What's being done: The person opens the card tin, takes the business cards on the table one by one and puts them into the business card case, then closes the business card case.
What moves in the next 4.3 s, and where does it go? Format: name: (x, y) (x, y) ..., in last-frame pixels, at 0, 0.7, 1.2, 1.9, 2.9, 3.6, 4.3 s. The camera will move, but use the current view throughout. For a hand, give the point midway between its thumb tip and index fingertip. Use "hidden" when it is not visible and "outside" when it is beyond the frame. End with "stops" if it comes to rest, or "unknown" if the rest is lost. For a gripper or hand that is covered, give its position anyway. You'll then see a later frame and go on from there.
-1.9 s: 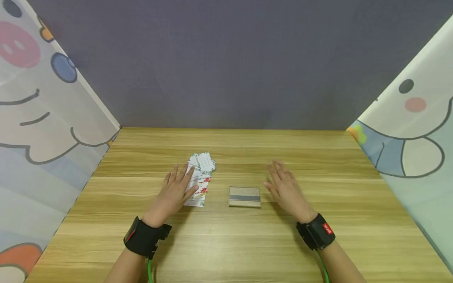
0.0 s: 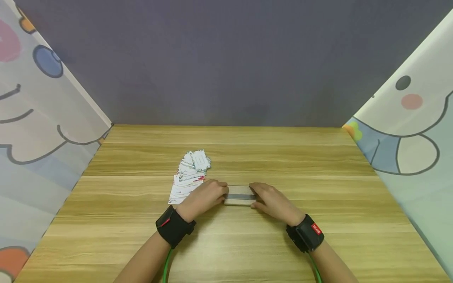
left hand: (223, 201) (220, 200) (221, 204) (224, 200) (224, 193) (221, 178) (187, 177)

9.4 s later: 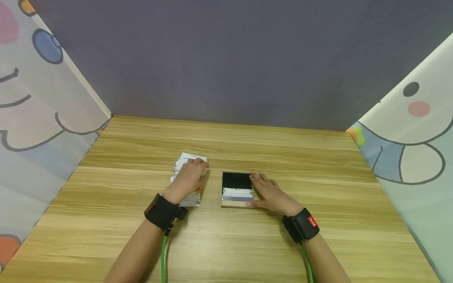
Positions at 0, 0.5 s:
left hand: (204, 174) (186, 167)

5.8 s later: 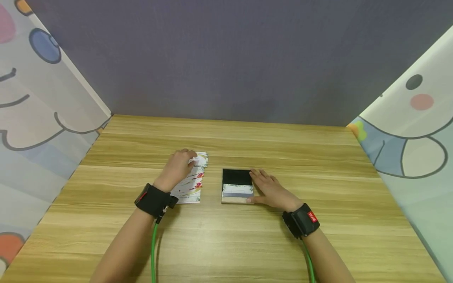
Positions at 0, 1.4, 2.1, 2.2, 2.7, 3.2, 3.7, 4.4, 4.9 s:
white business card with yellow curve: (198, 159) (196, 157) (201, 157) (205, 157) (228, 169) (238, 179) (238, 184) (239, 189) (240, 190)
left hand: (193, 162) (185, 161) (189, 155) (194, 155) (221, 165) (233, 175) (233, 179) (233, 186) (233, 190)

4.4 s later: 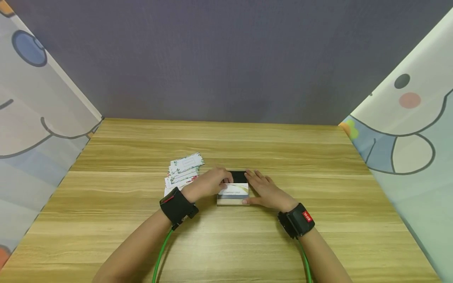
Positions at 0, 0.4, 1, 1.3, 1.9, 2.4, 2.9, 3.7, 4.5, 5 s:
white business card with leafy border: (188, 163) (188, 163) (188, 163) (188, 163) (191, 162) (191, 161) (191, 161) (194, 160) (221, 168) (233, 178)
left hand: (228, 188) (228, 192) (215, 180) (198, 169) (180, 165) (179, 166) (180, 165) (181, 159) (212, 165) (225, 173)

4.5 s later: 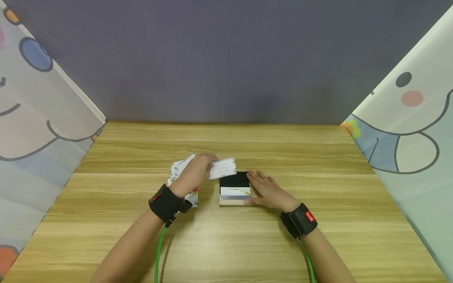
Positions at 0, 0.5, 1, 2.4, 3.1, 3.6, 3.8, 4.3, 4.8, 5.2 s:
white business card with leafy border: (222, 168) (235, 178) (236, 184) (237, 191) stops
white business card with leafy border: (185, 164) (185, 164) (185, 164) (185, 164) (185, 164) (185, 164) (185, 164) (192, 165) stops
left hand: (214, 165) (227, 174) (230, 180) (232, 192) (230, 188) (208, 172) (198, 166) (183, 169) stops

